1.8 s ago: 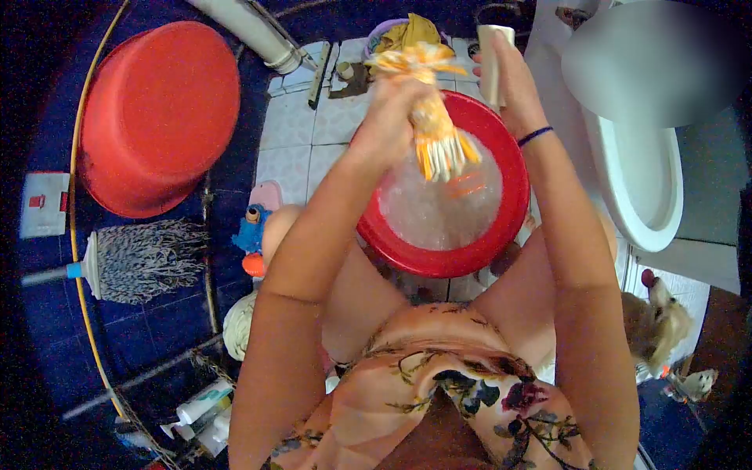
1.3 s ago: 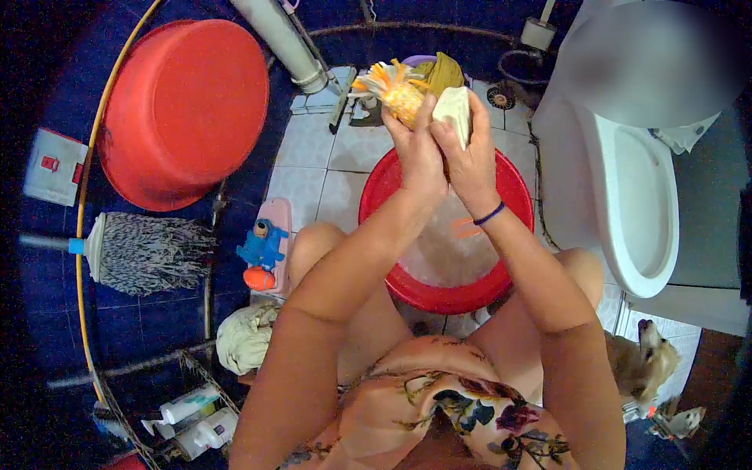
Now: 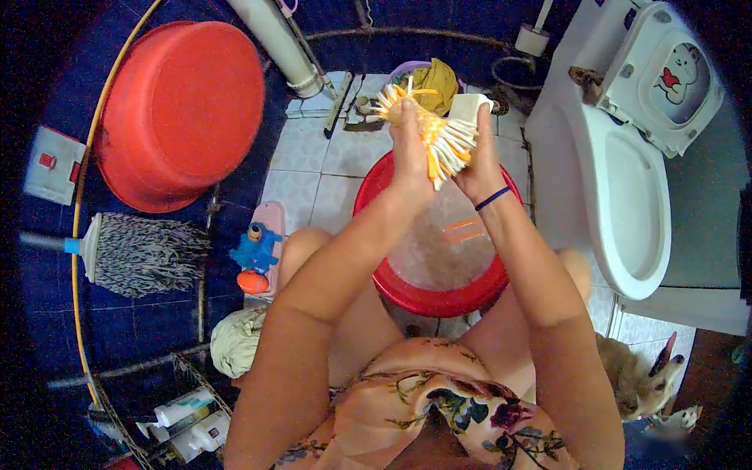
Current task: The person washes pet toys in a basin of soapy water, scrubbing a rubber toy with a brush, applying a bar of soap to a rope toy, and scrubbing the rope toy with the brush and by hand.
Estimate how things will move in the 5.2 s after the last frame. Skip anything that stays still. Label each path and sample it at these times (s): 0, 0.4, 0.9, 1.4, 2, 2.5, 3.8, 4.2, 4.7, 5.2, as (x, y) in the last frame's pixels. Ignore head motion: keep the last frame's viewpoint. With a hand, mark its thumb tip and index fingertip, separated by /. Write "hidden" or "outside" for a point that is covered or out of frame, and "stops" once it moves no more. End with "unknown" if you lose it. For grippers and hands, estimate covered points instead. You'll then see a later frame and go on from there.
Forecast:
yellow and white rope toy: (430, 127) (429, 120) (410, 103) (487, 131) (434, 104) (399, 119) (401, 113) (346, 153) (280, 183) (257, 191)
cream bar of soap: (468, 113) (457, 117) (441, 144) (453, 134) (468, 123) (446, 138) hidden (389, 148) (235, 197) (173, 366)
left hand: (412, 104)/(426, 100) (426, 114)/(437, 111) (430, 111)/(405, 91) (487, 167)/(466, 131) (449, 120)/(426, 100) (388, 101)/(400, 100) (431, 128)/(380, 109) (371, 160)/(328, 149) (277, 173)/(282, 170) (230, 199)/(239, 191)
right hand: (487, 106)/(442, 108) (452, 117)/(452, 110) (450, 122)/(425, 122) (469, 136)/(447, 131) (458, 121)/(434, 121) (433, 136)/(435, 118) (435, 151)/(433, 137) (384, 158)/(353, 163) (229, 218)/(234, 183) (170, 376)/(175, 369)

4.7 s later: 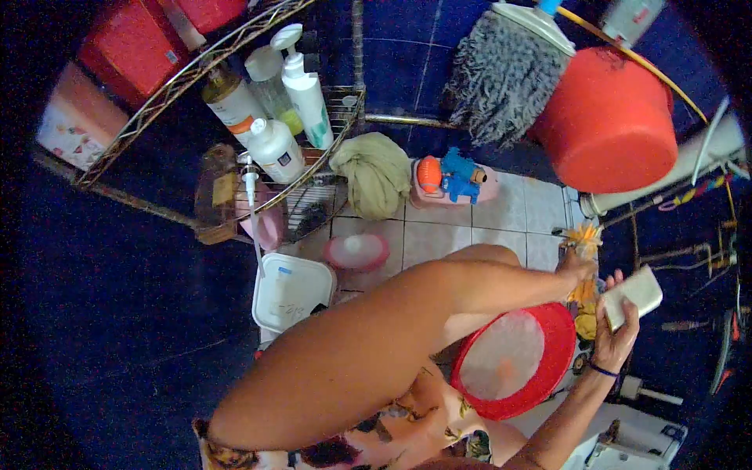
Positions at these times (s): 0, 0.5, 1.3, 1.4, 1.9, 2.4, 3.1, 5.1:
yellow and white rope toy: (583, 261) (592, 257) (591, 243) (601, 236) (611, 381) (613, 424) (602, 406) (601, 384)
cream bar of soap: (631, 297) (392, 108) (349, 97) stops
left hand: (598, 269)/(587, 257) (587, 228)/(576, 218) (582, 228)/(571, 216) (592, 238)/(582, 227) (593, 391)/(627, 361) (601, 419)/(618, 407) (598, 392)/(611, 382) (596, 395)/(604, 387)
right hand: (627, 299)/(626, 277) (390, 109)/(386, 110) (443, 102)/(435, 101) (530, 122)/(518, 121) (623, 374)/(620, 361) (617, 411)/(618, 398) (610, 400)/(608, 382) (610, 381)/(611, 376)

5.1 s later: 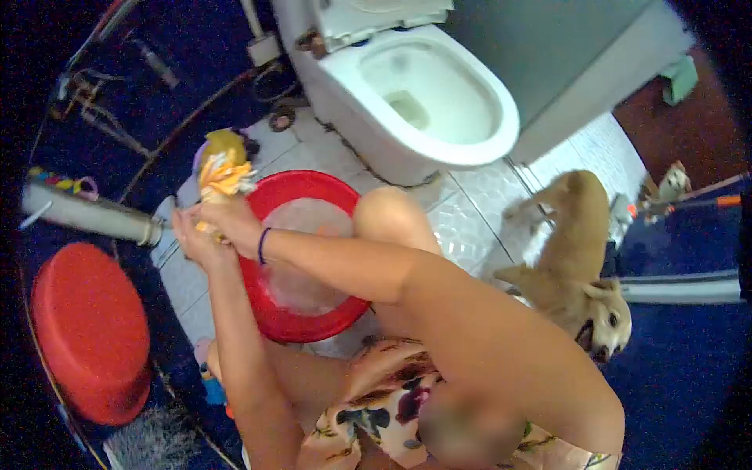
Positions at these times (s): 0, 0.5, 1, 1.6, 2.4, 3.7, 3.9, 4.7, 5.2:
yellow and white rope toy: (219, 197) (240, 164) (233, 178) (233, 201) (201, 237) (170, 224) (176, 209) (212, 206) (179, 200)
orange scrub brush: (322, 241) (322, 241) (322, 241) (322, 241) hidden (223, 165) (233, 156) (188, 178) (185, 216)
left hand: (235, 185)/(226, 173) (226, 187)/(225, 173) (232, 188)/(227, 179) (249, 213)/(235, 206) (192, 223)/(193, 209) (149, 227)/(160, 204) (155, 210)/(165, 192) (182, 195)/(198, 178) (170, 204)/(188, 186)
right hand: (201, 199)/(198, 200) (212, 180)/(212, 174) (209, 174)/(218, 158) (207, 172)/(209, 175) (306, 250)/(308, 243) (211, 157)/(210, 164) (222, 137)/(219, 146) (180, 194)/(191, 165) (185, 230)/(192, 200)

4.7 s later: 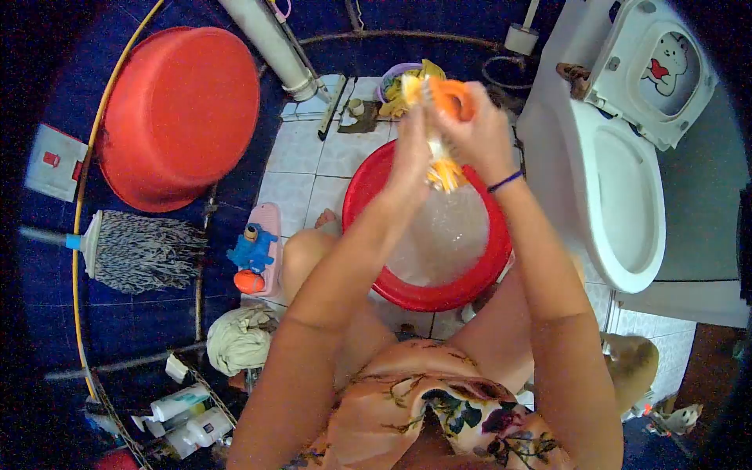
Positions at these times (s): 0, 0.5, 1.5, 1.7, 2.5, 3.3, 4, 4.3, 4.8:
yellow and white rope toy: (432, 139) (404, 103) (394, 103) (429, 148) (406, 124) (392, 108) (417, 156) (416, 164) (426, 174)
orange scrub brush: (447, 101) (412, 128) (404, 136) (445, 110) (468, 89) (408, 125) (419, 124) (415, 133) (433, 125)
left hand: (416, 104)/(436, 104) (394, 99)/(421, 100) (384, 101)/(416, 101) (409, 113)/(436, 117) (377, 99)/(412, 99) (387, 102)/(416, 97) (403, 123)/(420, 122) (401, 122)/(420, 118) unknown
right hand: (431, 107)/(454, 93) (403, 139)/(427, 119) (406, 136)/(426, 114) (432, 115)/(451, 102) (490, 84)/(476, 61) (415, 134)/(429, 85) (415, 132)/(432, 102) (413, 140)/(424, 111) unknown

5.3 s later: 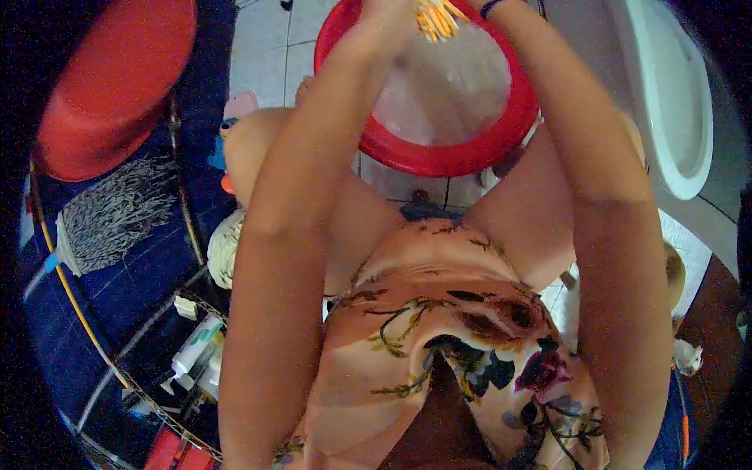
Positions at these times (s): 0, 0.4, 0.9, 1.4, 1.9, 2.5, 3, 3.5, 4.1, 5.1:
yellow and white rope toy: (436, 12) outside outside outside outside outside outside outside outside outside

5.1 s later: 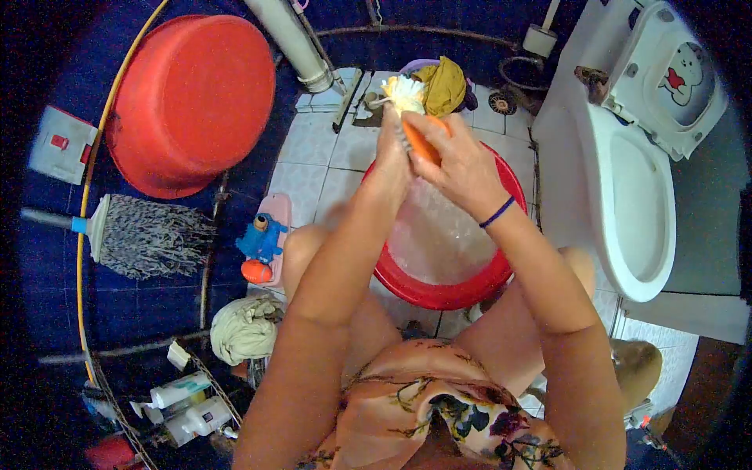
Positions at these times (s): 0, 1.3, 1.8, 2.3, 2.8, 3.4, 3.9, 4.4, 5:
yellow and white rope toy: (403, 106) (448, 146) (448, 135) (450, 145) (427, 99) (430, 139) (451, 151) (425, 135) (431, 137)
orange scrub brush: (422, 137) (484, 112) (509, 96) (467, 104) (437, 122) (451, 114) (470, 110) (443, 127) (454, 117)
left hand: (392, 102)/(427, 95) (422, 111)/(459, 121) (430, 125)/(450, 99) (424, 110)/(456, 110) (393, 95)/(440, 96) (400, 100)/(441, 103) (425, 114)/(458, 125) (407, 102)/(443, 104) (411, 104)/(439, 106)
right hand: (423, 147)/(418, 112) (488, 89)/(491, 75) (522, 76)/(513, 64) (458, 104)/(473, 66) (438, 125)/(456, 91) (442, 125)/(458, 96) (464, 107)/(480, 83) (433, 135)/(453, 96) (444, 127)/(459, 100)

